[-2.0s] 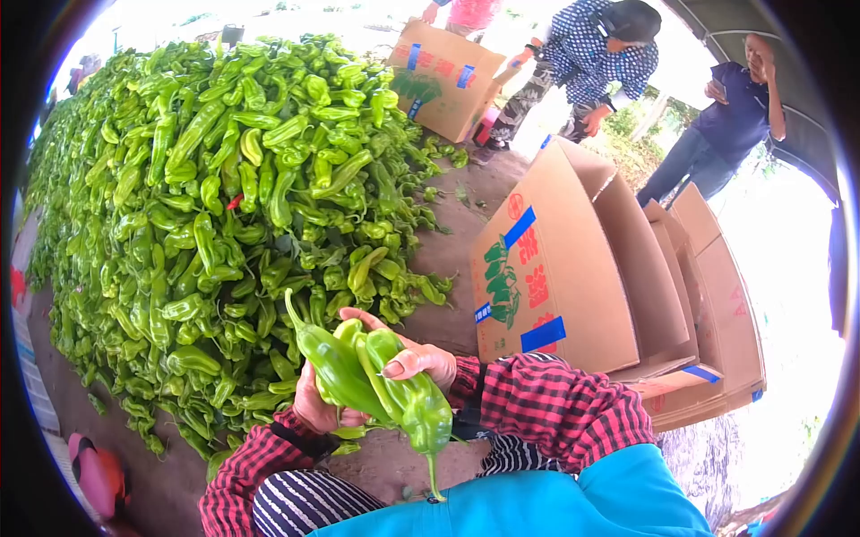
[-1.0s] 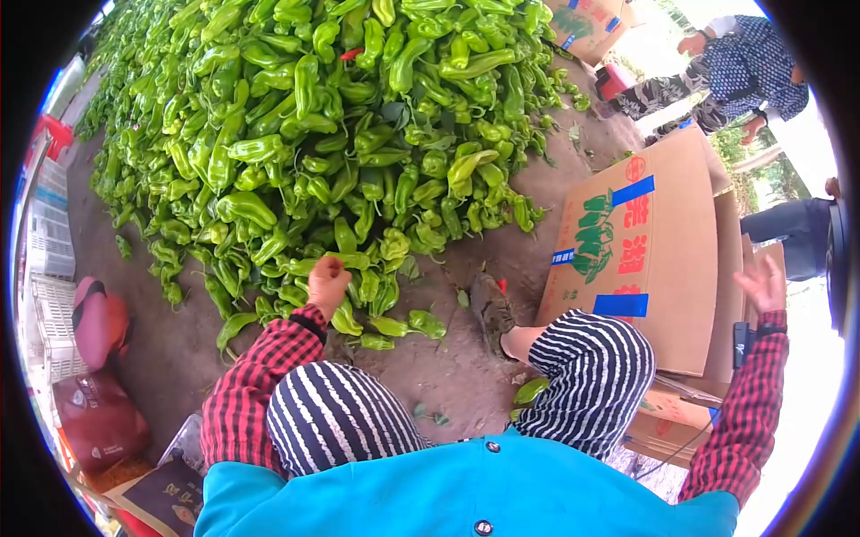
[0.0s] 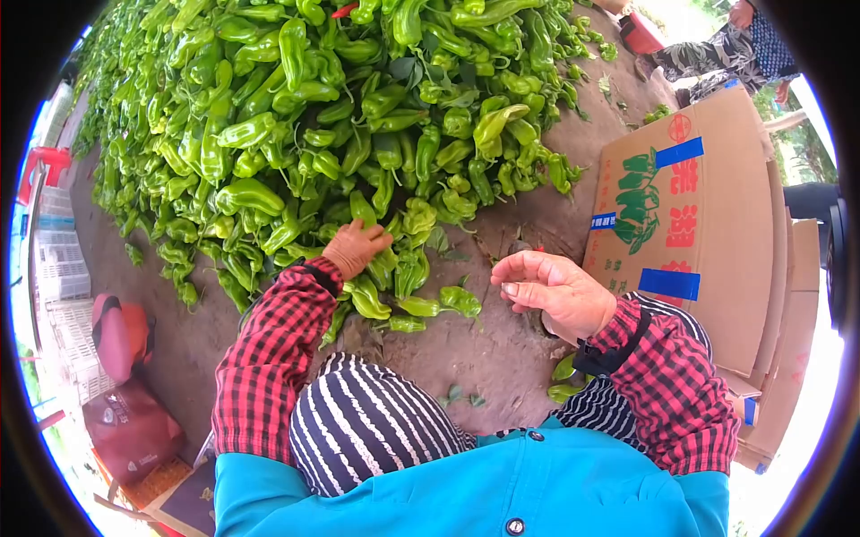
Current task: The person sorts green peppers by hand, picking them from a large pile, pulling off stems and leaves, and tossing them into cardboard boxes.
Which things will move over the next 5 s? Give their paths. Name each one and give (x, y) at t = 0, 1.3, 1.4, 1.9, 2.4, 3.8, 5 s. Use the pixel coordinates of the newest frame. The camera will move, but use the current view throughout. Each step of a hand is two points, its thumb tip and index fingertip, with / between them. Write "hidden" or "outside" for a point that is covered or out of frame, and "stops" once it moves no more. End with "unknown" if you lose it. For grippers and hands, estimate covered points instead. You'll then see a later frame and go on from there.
bunch of green peppers: hidden (475, 332) (482, 299) (516, 264) (498, 288) (579, 238) (497, 293)
green pepper: (411, 273) (411, 273) (411, 273) (414, 260) (401, 254) (524, 336) hidden
short wrinkled green pepper: (460, 301) (460, 301) (460, 301) (460, 301) (460, 301) (460, 301) (439, 298)
left hand: (367, 251)/(391, 236) (469, 330)/(478, 337) (438, 295)/(427, 270) (400, 263)/(418, 259) (400, 259)/(421, 246) (439, 347)/(467, 322) (426, 314)/(433, 288)
right hand: (509, 289)/(495, 277) (492, 351)/(494, 326) (489, 329)/(493, 303) (504, 264)/(504, 252) (488, 293)/(486, 277) (591, 224)/(565, 188) (491, 300)/(480, 285)

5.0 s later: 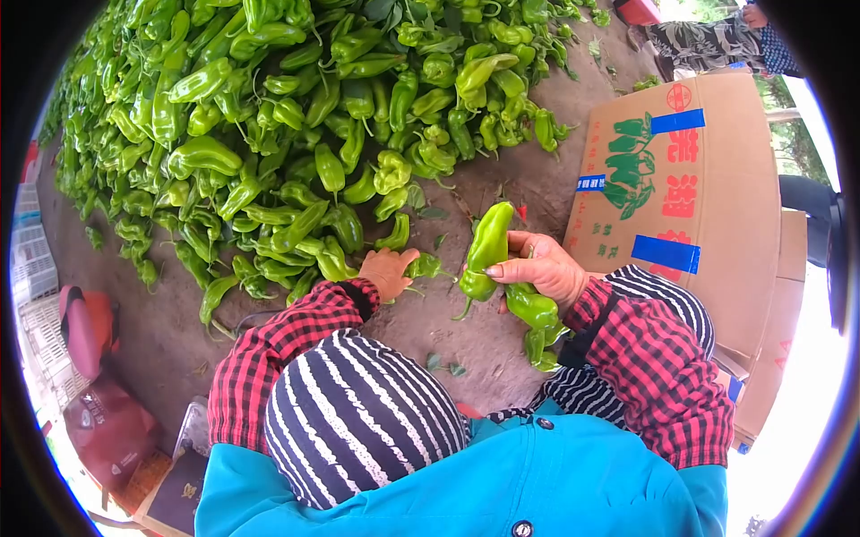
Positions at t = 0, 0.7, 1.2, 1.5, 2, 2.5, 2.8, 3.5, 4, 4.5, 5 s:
bunch of green peppers: (497, 262) (497, 266) (497, 269) (486, 266) (515, 246) (817, 274) (799, 257) hidden hidden hidden hidden
short wrinkled green pepper: (423, 266) (454, 312) hidden hidden hidden hidden hidden hidden hidden hidden hidden
small curved green pepper: (395, 234) (395, 234) (402, 227) (425, 243) (463, 239) (800, 214) hidden hidden hidden hidden hidden
bunch of long green peppers: hidden hidden hidden hidden hidden hidden (367, 200) (349, 208) (478, 248) (480, 261) (489, 266)
left hand: (408, 283)/(415, 255) (451, 304)/(461, 304) (399, 246)/(390, 234) (404, 232)/(430, 238) (375, 302)/(404, 281) (374, 300)/(402, 264) (368, 246)/(355, 173) (305, 202)/(371, 172) (413, 254)/(414, 247) (419, 294)/(418, 295) (355, 157)/(337, 141)
right hand: (492, 270)/(476, 252) (475, 319)/(462, 288) (473, 285)/(475, 268) (478, 254)/(461, 255) (499, 234)/(488, 231) unknown

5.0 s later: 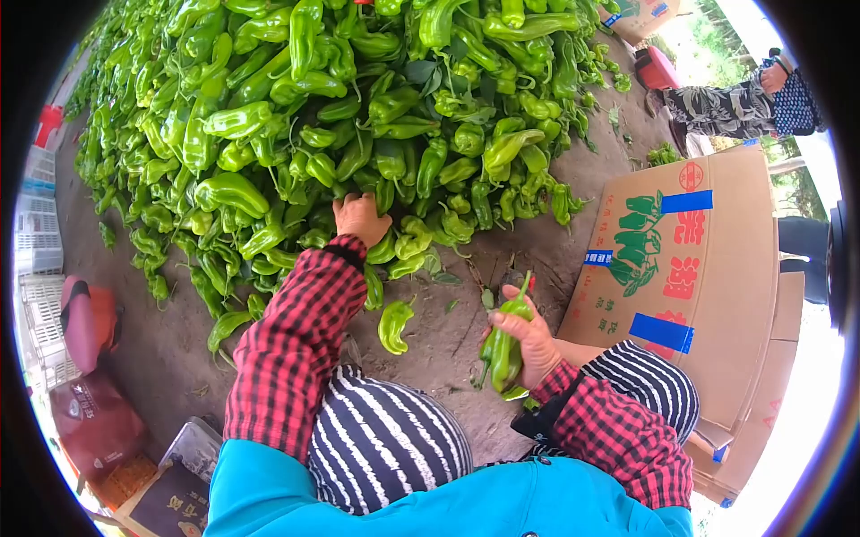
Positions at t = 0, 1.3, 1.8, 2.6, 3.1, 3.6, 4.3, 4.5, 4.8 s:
bunch of long green peppers: (507, 345) (551, 374) (510, 395) (508, 387) (508, 386) (505, 370) (533, 341) (530, 337) (609, 332)
curled light green pepper: (394, 326) (405, 322) (442, 342) (461, 331) (465, 328) (496, 319) (519, 265) (516, 261) (614, 245)
blocky green pepper: (367, 286) (367, 286) (367, 286) (385, 307) (330, 304) (434, 362) (437, 397) (442, 390) (431, 370)
left hand: (385, 218)/(370, 198) (397, 332)/(410, 324) (434, 360)/(451, 313) (385, 323)/(386, 291) (340, 310)/(324, 282) (441, 349)/(468, 335) (451, 389)/(485, 386) (463, 391)/(485, 378) (448, 371)/(456, 356)
right hand: (492, 322)/(502, 289) (551, 348)/(552, 313) (493, 380)/(488, 335) (496, 367)/(492, 332) (497, 359)/(497, 326) (502, 330)/(500, 305) (563, 299)/(556, 282) (563, 294)/(556, 279) (655, 291)/(654, 270)

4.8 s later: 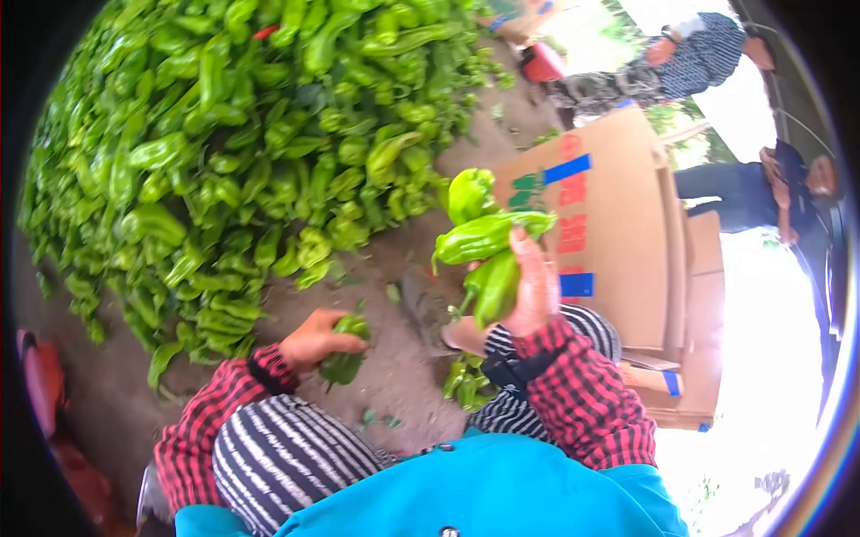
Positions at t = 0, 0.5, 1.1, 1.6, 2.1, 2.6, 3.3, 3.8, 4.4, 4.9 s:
bunch of long green peppers: (493, 275) (709, 236) (698, 246) (690, 268) (701, 306) (600, 407) hidden hidden hidden hidden
curled light green pepper: (470, 195) (709, 193) (698, 204) hidden hidden hidden hidden hidden hidden hidden
blocky green pepper: (345, 349) (346, 344) (344, 339) (345, 338) (349, 342) (356, 332) (375, 347) (391, 333) stops
bent green pepper: hidden hidden hidden hidden hidden hidden hidden hidden (326, 291) (371, 344)
left hand: (362, 349)/(368, 337) (350, 321)/(361, 322) (348, 320)/(356, 319) (350, 320)/(359, 319) (353, 323)/(361, 322) (342, 305)/(360, 308) (356, 345)/(373, 317) (282, 273)/(277, 250) (298, 296)/(335, 295) (277, 268)/(271, 249)
right hand: (523, 228)/(522, 215) (729, 219)/(718, 213) (712, 219)/(719, 221) (701, 237)/(709, 242) (717, 278)/(721, 280) (634, 402)/(635, 392) (398, 342)/(391, 323) (390, 336)/(389, 325) (392, 345)/(375, 317) (393, 336)/(379, 317)

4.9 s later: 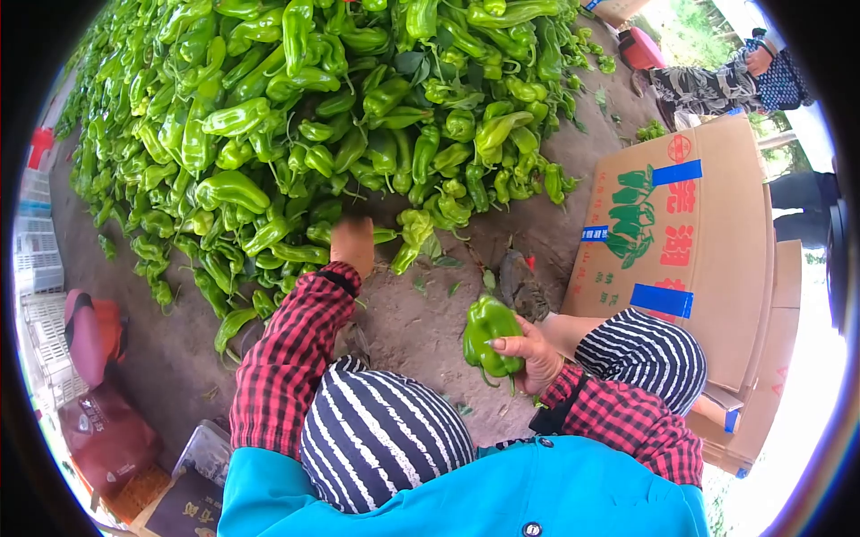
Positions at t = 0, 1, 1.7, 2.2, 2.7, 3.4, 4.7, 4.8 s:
blocky green pepper: (494, 336) (504, 344) (509, 340) (507, 341) (523, 334) (562, 356) hidden hidden
bent green pepper: (472, 345) (479, 359) (485, 351) (481, 352) (485, 352) (520, 367) hidden hidden
stubby green pepper: hidden hidden hidden hidden (460, 286) (510, 281) hidden hidden
small bunch of green peppers: hidden hidden hidden (424, 211) (406, 290) (397, 303) (424, 321) (439, 320)
left hand: (372, 244)/(367, 224) (383, 212)/(375, 187) (428, 243)/(433, 234) (418, 249)/(423, 240) (395, 291)/(426, 275) (374, 262)/(405, 289) (415, 276)/(434, 296) (430, 281)/(448, 298)
right hand: (498, 342)/(483, 316) (506, 345)/(493, 313) (514, 343)/(499, 306) (511, 343)/(495, 308) (543, 332)/(500, 284) (586, 355)/(546, 287) (796, 302)/(802, 274) (734, 326)/(750, 265)

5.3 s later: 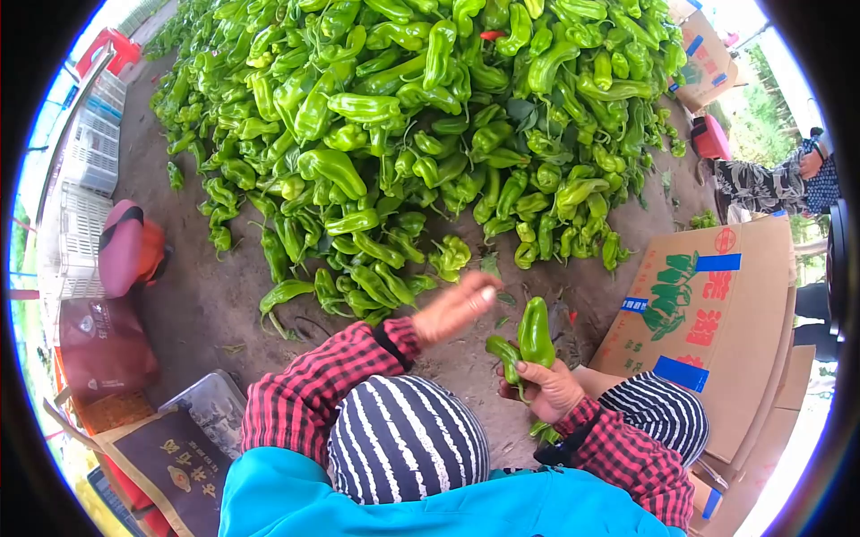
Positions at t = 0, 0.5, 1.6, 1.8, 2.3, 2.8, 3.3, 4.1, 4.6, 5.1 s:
small bunch of green peppers: (525, 344) (562, 382) (559, 335) (576, 341) (812, 381) hidden hidden hidden hidden hidden
bunch of slender green peppers: hidden hidden (477, 347) (501, 370) (359, 142) (360, 149) (532, 315) (589, 377) (581, 385) (583, 382)
handful of green peppers: hidden hidden hidden hidden hidden hidden hidden (444, 87) (449, 175) (452, 260)
left hand: (495, 293)/(503, 285) (377, 246)/(365, 222) (473, 382)/(500, 360) (490, 396)/(523, 377) (367, 149)/(352, 117) (357, 167)/(348, 136) (551, 313)/(544, 289) (418, 117)/(410, 67) (446, 223)/(437, 172) (442, 221)/(464, 216)
right hand: (521, 365)/(511, 350) (551, 418)/(547, 379) (535, 359)/(539, 334) (539, 359)/(545, 332) (808, 401)/(806, 386) (800, 376)/(803, 362) (553, 347)/(557, 286) (599, 380)/(592, 336) (591, 381)/(582, 342) (602, 377)/(572, 345)

